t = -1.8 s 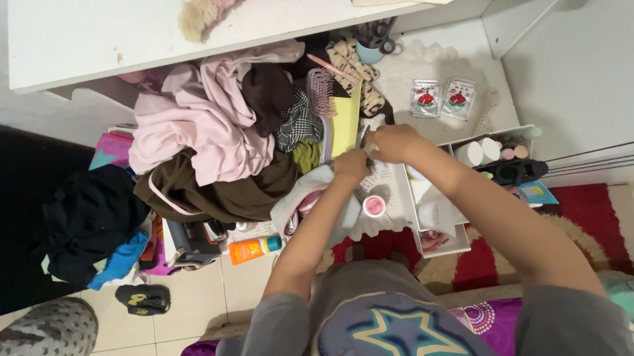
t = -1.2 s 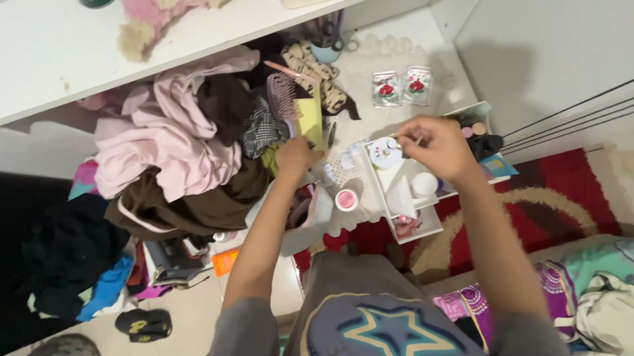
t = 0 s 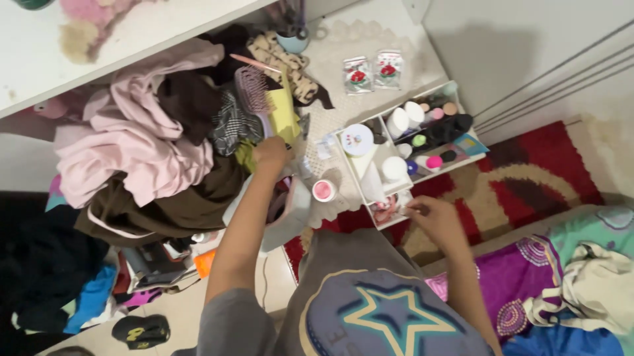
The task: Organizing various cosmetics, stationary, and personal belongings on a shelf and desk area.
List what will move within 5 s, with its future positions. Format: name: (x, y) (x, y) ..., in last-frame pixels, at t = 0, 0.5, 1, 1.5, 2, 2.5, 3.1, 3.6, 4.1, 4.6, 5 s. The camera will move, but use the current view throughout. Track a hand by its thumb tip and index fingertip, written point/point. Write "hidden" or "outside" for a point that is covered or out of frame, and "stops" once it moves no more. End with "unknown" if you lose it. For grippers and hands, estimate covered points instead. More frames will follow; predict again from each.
grey pouch with pink zipper: (277, 208) (277, 208) (277, 208) (277, 208) (277, 208) (277, 208) (282, 200) (286, 193) (287, 199) (247, 242) (235, 261)
metal nail clipper: hidden (331, 201) (379, 225) (384, 229) hidden hidden hidden hidden hidden hidden hidden
left hand: (294, 156)/(280, 146) (341, 206)/(331, 200) (385, 219)/(387, 219) (385, 228)/(383, 216) (403, 224)/(386, 207) (336, 241)/(331, 233) (299, 220)/(290, 211) (279, 212)/(270, 209) (260, 211)/(257, 215) (219, 264)/(214, 266) (204, 287)/(197, 288)
right hand: (407, 211)/(410, 206) (411, 225)/(421, 227) (395, 204)/(388, 206) (402, 226)/(401, 230) (404, 226)/(402, 233) (393, 212)/(384, 204) (338, 229)/(327, 226) (293, 158)/(284, 144) (293, 157)/(291, 154) (297, 164)/(298, 160) (309, 156)/(313, 150)

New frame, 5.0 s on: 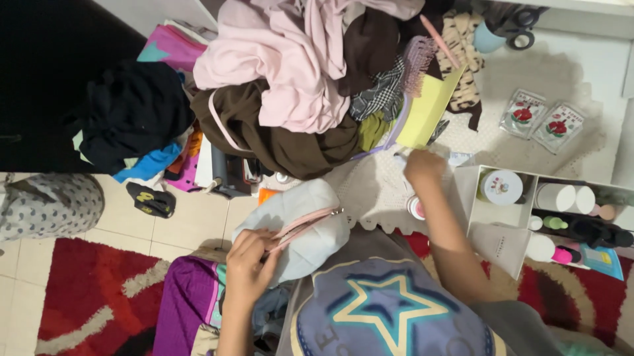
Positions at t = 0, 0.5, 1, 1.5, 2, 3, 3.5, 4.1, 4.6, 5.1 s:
grey pouch with pink zipper: (299, 228) (310, 223) (377, 199) (377, 181) (376, 180) (377, 179) (369, 178) (377, 180) stops
purple makeup brush: (371, 152) (365, 156) (442, 124) (422, 182) hidden hidden hidden hidden hidden hidden
left hand: (279, 248)/(274, 246) (293, 240)/(288, 237) (372, 205)/(368, 200) (380, 205)/(377, 198) (362, 211)/(368, 205) (395, 202)/(399, 179) (405, 202)/(408, 184) (387, 188)/(392, 180) (351, 177)/(350, 176) (334, 170)/(323, 178)
right hand: (409, 164)/(415, 160) (378, 155)/(378, 155) (433, 148)/(443, 142) (411, 184)/(408, 177) (383, 197)/(384, 198) (415, 192)/(417, 196) (407, 194)/(404, 188) (422, 193)/(424, 188) (359, 190)/(363, 181) (367, 187)/(373, 184)

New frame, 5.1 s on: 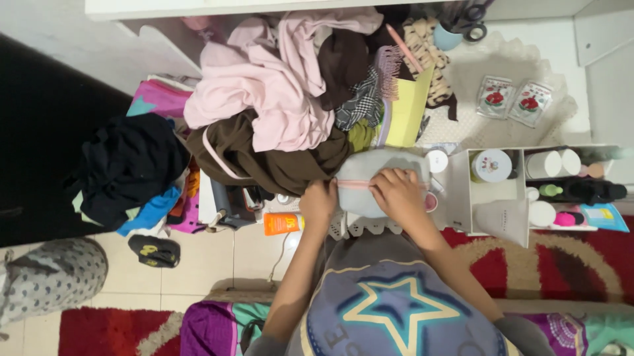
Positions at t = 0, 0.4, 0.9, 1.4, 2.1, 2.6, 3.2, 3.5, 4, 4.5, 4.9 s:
grey pouch with pink zipper: (379, 183) (379, 181) (369, 195) stops
silver sachet with red print: (494, 97) (494, 97) (494, 97) (494, 97) (494, 97) (478, 90) (584, 109) outside outside (580, 248) (555, 242)
silver sachet with red print: (530, 103) (530, 103) (530, 103) (530, 103) (497, 124) (485, 124) (605, 121) outside outside (587, 251) (559, 244)
left hand: (336, 180)/(326, 191) (391, 192)/(390, 185) (465, 139)/(471, 132) (445, 138)/(450, 130) (447, 123)/(440, 106) (475, 107)/(466, 107) (615, 123)/(596, 84) outside outside (577, 273)/(574, 255) (574, 278)/(566, 262)
right hand: (371, 189)/(375, 185) (407, 220)/(408, 210) (615, 267)/(613, 257) outside (513, 116)/(510, 112) (493, 111)/(496, 114) (609, 107)/(608, 99) outside outside (617, 259)/(606, 248) (586, 253)/(581, 246)

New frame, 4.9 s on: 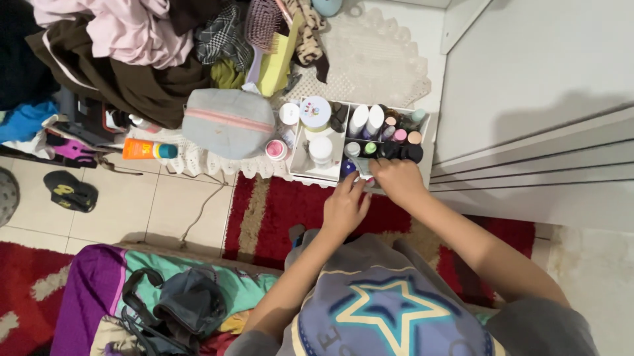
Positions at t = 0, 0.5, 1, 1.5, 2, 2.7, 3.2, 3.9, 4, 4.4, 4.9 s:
small pink and white jar: (289, 114) (289, 114) (289, 114) (289, 114) (289, 114) (289, 114) (289, 114) (301, 119) (296, 115) (304, 98) (332, 114)
left hand: (368, 196)/(362, 181) (365, 197)/(350, 171) (363, 199)/(353, 175) (366, 200)/(354, 176) (365, 201)/(353, 176) (361, 201)/(356, 183) (331, 215)/(334, 206) (294, 110)/(297, 105) (287, 112)/(289, 94) (294, 108)/(302, 72) (326, 126)/(333, 87)
right hand: (379, 173)/(377, 168) (369, 164)/(370, 164) (363, 159)/(362, 158) (360, 156)/(361, 157) (362, 155)/(364, 155) (388, 151)/(381, 139) (416, 154)/(411, 163) (351, 121)/(357, 104) (352, 123)/(360, 107) (345, 133)/(352, 118) (365, 128)/(368, 114)

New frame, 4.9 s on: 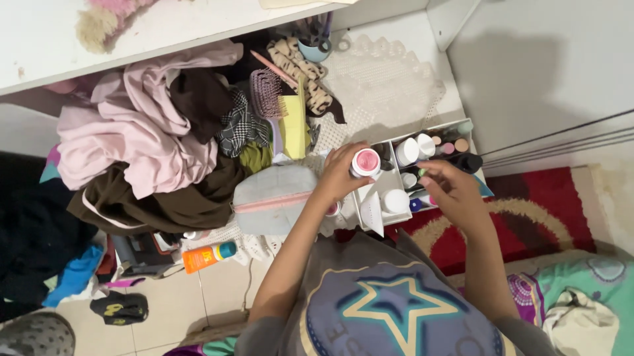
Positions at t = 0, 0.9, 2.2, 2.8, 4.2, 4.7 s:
small pink and white jar: (334, 209) hidden (365, 162) (370, 157) stops
grey and black pen: hidden hidden (315, 138) (310, 134) (193, 249) hidden
left hand: (373, 182)/(366, 144) (336, 203)/(337, 197) (324, 168)/(315, 150) (322, 159)/(314, 155) (167, 243)/(139, 243) (203, 244)/(187, 251)
right hand: (425, 181)/(422, 166) (450, 142)/(442, 129) (377, 179)/(364, 139) (421, 142)/(426, 116) (431, 125)/(431, 105) (446, 128)/(444, 110)

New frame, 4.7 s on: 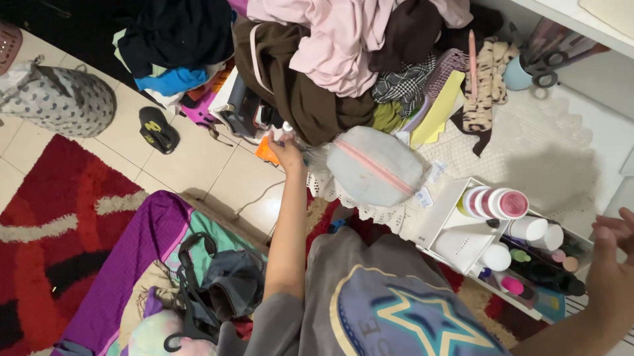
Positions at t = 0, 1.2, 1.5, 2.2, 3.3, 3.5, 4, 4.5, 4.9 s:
yellow label sheet: (439, 109) (451, 99) (406, 73) (365, 60) stops
purple hairbrush: (446, 73) (446, 73) (446, 73) (442, 78) (435, 74) (444, 70) (435, 91) stops
green bottle: hidden hidden hidden hidden hidden hidden (605, 213) outside outside
left hand: (287, 133)/(271, 127) (440, 109)/(451, 68) (395, 79)/(389, 34) (412, 128)/(411, 127) (424, 110)/(429, 102) (441, 104)/(444, 99) (607, 234)/(632, 203) outside (553, 323)/(557, 320)
right hand: (600, 237)/(617, 221) (546, 149)/(551, 133) (538, 135)/(540, 119) (539, 131)/(543, 115) (542, 177)/(552, 160) (554, 182)/(564, 166) (630, 296)/outside outside outside

